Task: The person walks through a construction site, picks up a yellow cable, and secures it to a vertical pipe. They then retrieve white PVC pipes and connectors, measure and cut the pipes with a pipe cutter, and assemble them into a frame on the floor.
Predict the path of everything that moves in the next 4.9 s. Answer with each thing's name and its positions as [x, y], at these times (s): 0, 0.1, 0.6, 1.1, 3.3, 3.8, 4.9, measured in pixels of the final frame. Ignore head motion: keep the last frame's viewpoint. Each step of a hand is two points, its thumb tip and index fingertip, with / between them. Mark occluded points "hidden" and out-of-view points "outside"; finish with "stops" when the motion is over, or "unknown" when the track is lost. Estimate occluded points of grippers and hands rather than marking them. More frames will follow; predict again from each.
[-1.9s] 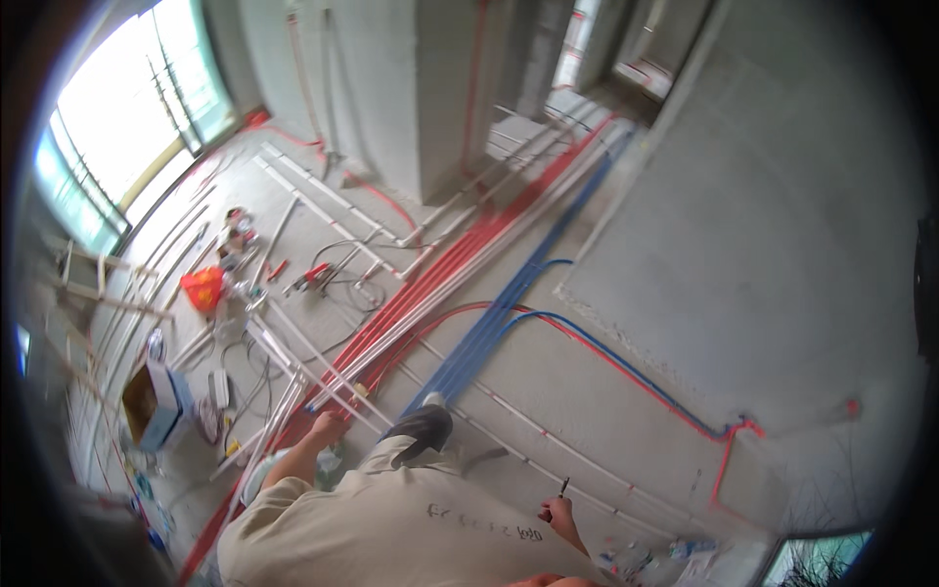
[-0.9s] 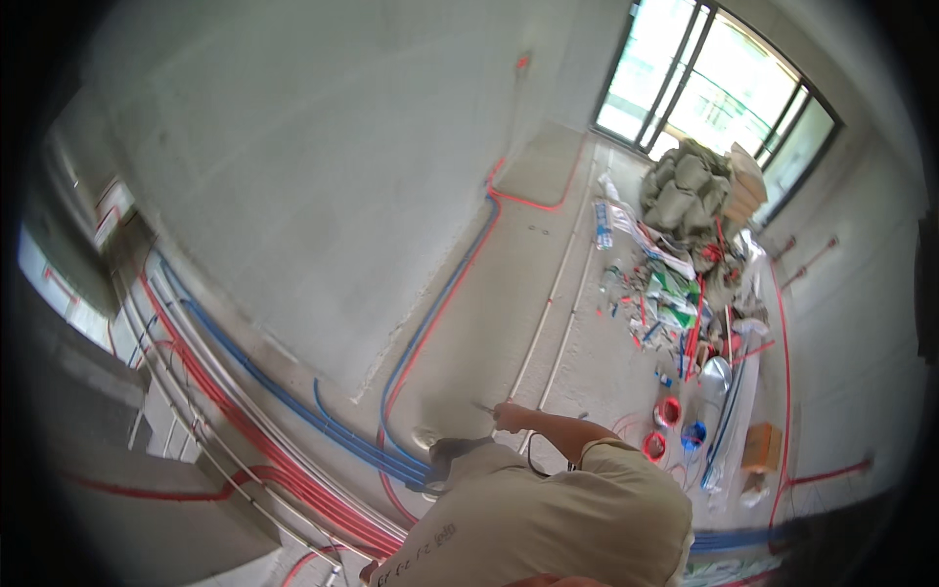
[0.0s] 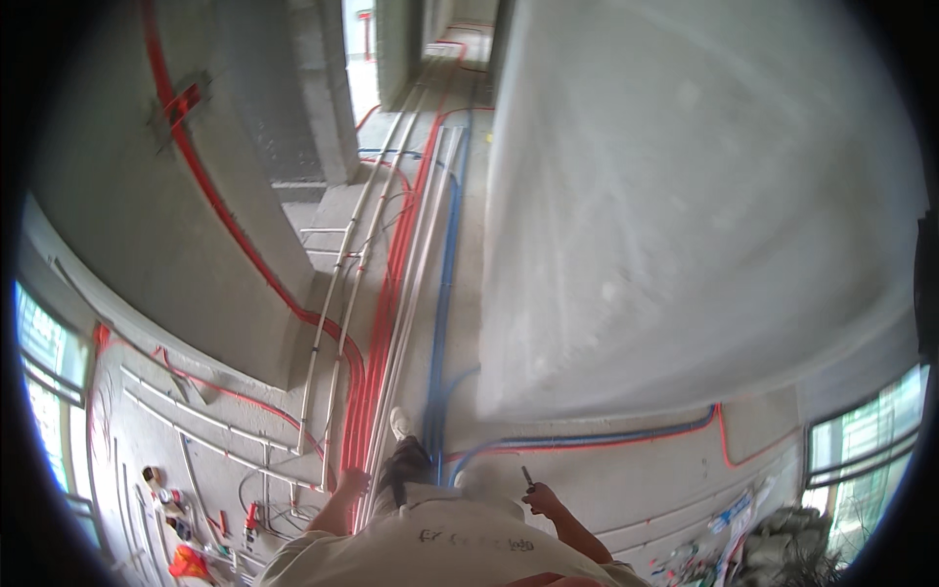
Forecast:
dark metal pliers: [528, 480] [507, 456] [443, 327] [462, 252] hidden [405, 136] [456, 134]
left hand: [365, 474]/[368, 478] [359, 477]/[363, 482] [311, 405]/[313, 408] [324, 301]/[325, 304] [290, 185]/[291, 188] [296, 185]/[295, 190] [367, 109]/[366, 112]
right hand: [518, 502]/[522, 492] [502, 480]/[506, 469] [445, 343]/[452, 337] [458, 265]/[462, 262] [369, 127]/[372, 131] [401, 143]/[401, 144] [446, 136]/[449, 138]

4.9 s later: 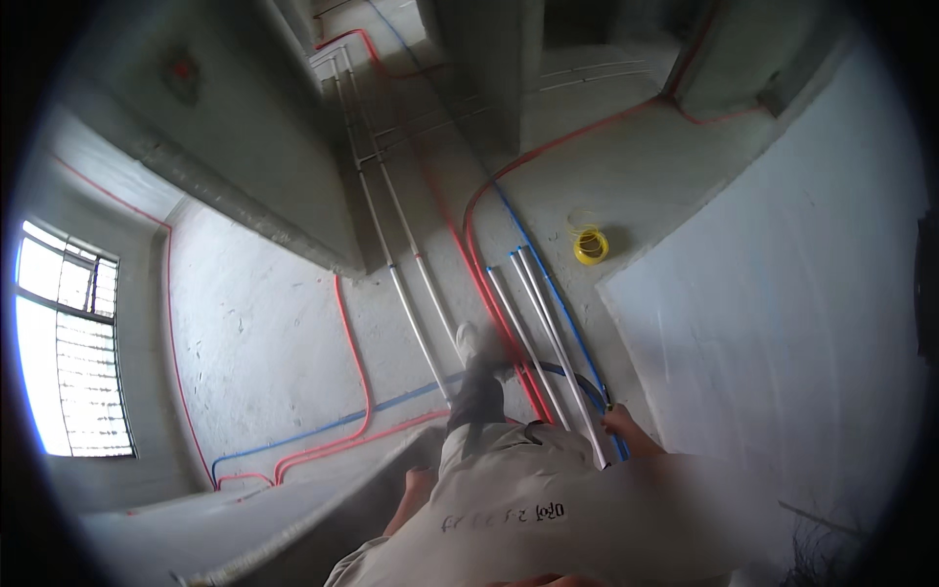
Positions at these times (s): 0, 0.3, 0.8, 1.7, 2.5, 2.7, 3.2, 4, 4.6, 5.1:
dark metal pliers: [606, 399] [596, 369] [579, 271] [575, 239] [563, 115] [520, 113] [400, 140] [392, 200] [565, 170] [623, 147]
length of yellow cable: hidden hidden [587, 214] [589, 218] [590, 102] [555, 103] [449, 171] [547, 147] [649, 147] [665, 138]
left hand: [432, 470]/[434, 473] [373, 363]/[376, 365] [377, 230]/[375, 236] [396, 100]/[387, 102] [577, 114]/[572, 121] [577, 130]/[574, 122] [606, 192]/[608, 199] [616, 184]/[614, 188] [657, 146]/[651, 151] [665, 120]/[659, 126]
right hand: [599, 423]/[603, 421] [582, 391]/[596, 387] [568, 272]/[566, 278] [571, 243]/[582, 247] [559, 119]/[570, 118] [509, 118]/[520, 116] [380, 144]/[389, 143] [398, 194]/[384, 204] [566, 150]/[554, 160] [608, 126]/[613, 138]

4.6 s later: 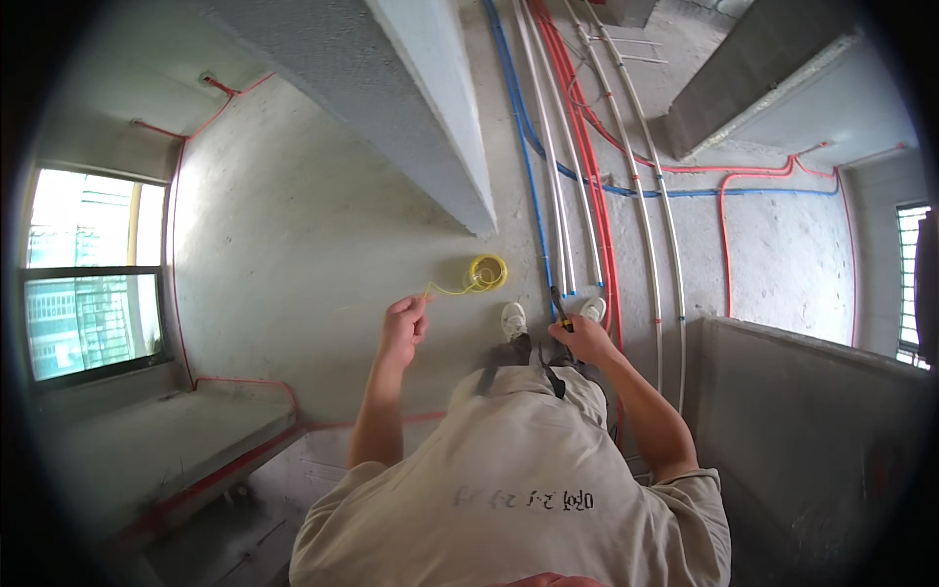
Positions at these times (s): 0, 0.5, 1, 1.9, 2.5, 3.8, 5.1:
dark metal pliers: [559, 308] [465, 320] [490, 312] [485, 328] [489, 338] [694, 342] hidden
length of yellow cable: [448, 291] [423, 290] [461, 366] [464, 347] [478, 322] [644, 122] outside
left hand: [421, 301]/[431, 300] [406, 316]/[419, 313] [447, 333]/[461, 328] [445, 354]/[460, 349] [468, 330]/[480, 303] [622, 131]/[626, 123] outside
right hand: [551, 331]/[562, 330] [476, 352]/[469, 340] [499, 347]/[490, 330] [502, 362]/[488, 349] [495, 367]/[494, 359] [688, 343]/[684, 329] [713, 71]/[712, 68]

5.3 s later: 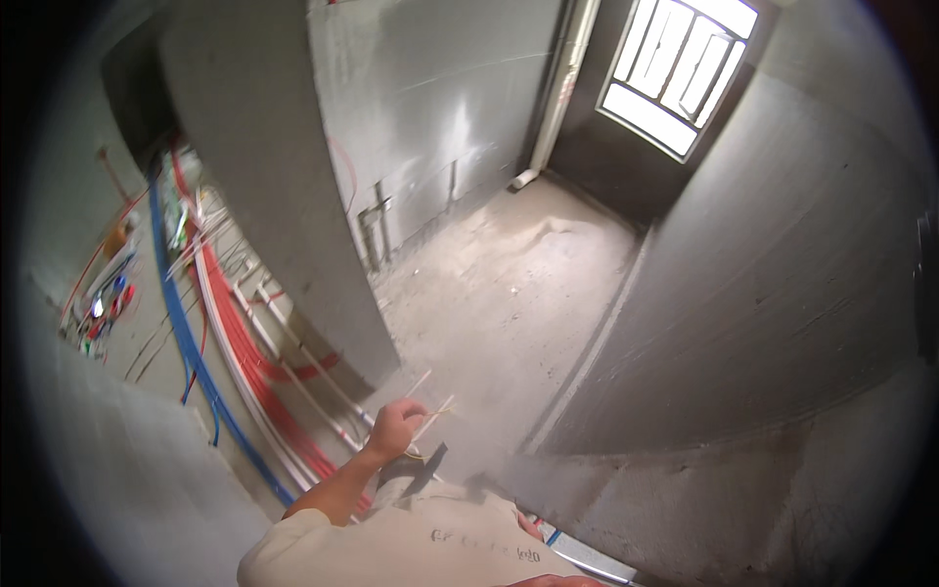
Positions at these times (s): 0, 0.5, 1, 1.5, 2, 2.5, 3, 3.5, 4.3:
length of yellow cable: [428, 418] [483, 318] [530, 265] [542, 218] [556, 168] [575, 138] [586, 111] [556, 52] [557, 50]
left hand: [419, 417]/[422, 412] [472, 318]/[475, 317] [520, 263]/[519, 266] [539, 217]/[541, 219] [551, 168]/[551, 169] [571, 138]/[571, 139] [586, 111]/[584, 112] [556, 45]/[555, 45] [561, 24]/[562, 24]
right hand: [513, 527]/[515, 510] [512, 483]/[521, 463] [545, 393]/[548, 375] [571, 310]/[573, 298] [585, 262]/[583, 259] [596, 207]/[598, 208] [591, 114]/[590, 112] [586, 59]/[586, 54] [575, 28]/[573, 21]

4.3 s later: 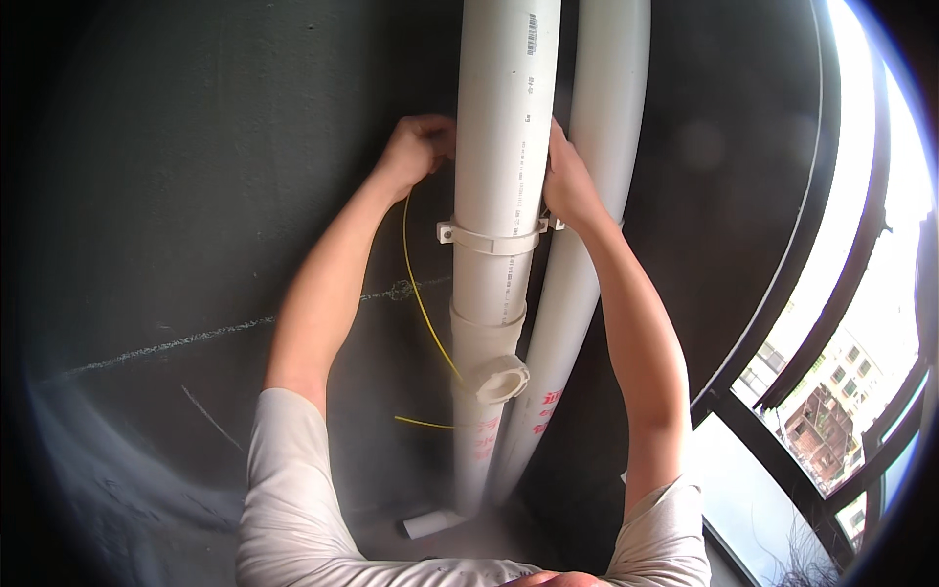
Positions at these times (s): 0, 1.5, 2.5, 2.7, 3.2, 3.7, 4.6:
length of yellow cable: [414, 286] [490, 338] [469, 379] [464, 383] [473, 359] [461, 333] [443, 338]
left hand: [458, 135]/[467, 134] [513, 452]/[513, 444] [507, 462]/[517, 447] [470, 509]/[483, 480] [503, 464]/[503, 452] [485, 433]/[483, 426] outside
right hand: [541, 151]/[532, 108] [515, 373]/[510, 381] [524, 410]/[518, 406] [543, 406]/[532, 401] [534, 405]/[523, 402] [516, 384]/[511, 379] outside

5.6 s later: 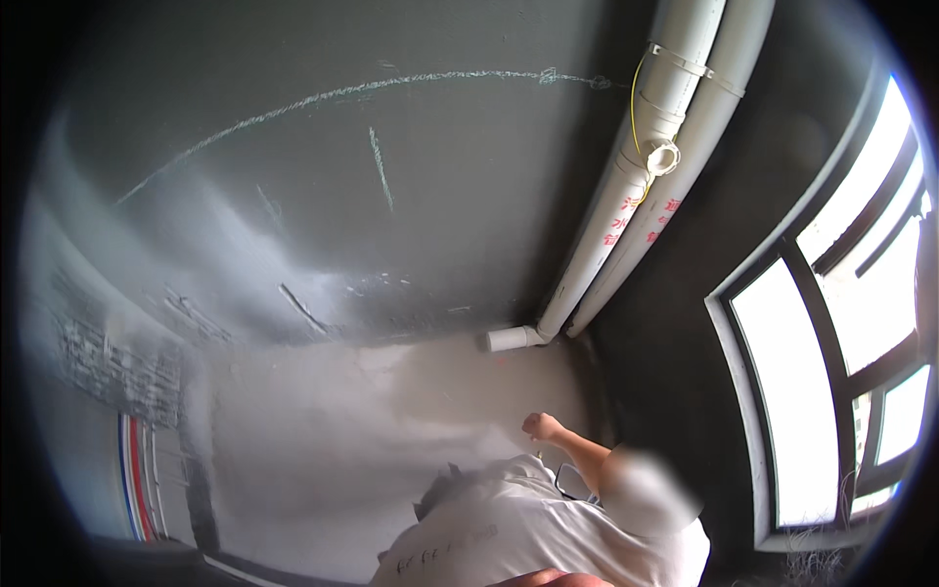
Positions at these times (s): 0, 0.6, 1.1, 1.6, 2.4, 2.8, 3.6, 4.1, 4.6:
left hand: [396, 537]/[397, 538] [465, 518]/[465, 520] [474, 581]/[472, 584] outside outside outside [165, 526]/[167, 527] [112, 485]/[116, 486] [99, 477]/[99, 478]
right hand: [527, 431]/[527, 429] [612, 496]/[612, 496] [612, 493]/[610, 494] [578, 508]/[579, 508] [468, 494]/[470, 497] [295, 431]/[294, 434] [163, 417]/[167, 421] [132, 428]/[137, 429] [111, 414]/[120, 420]

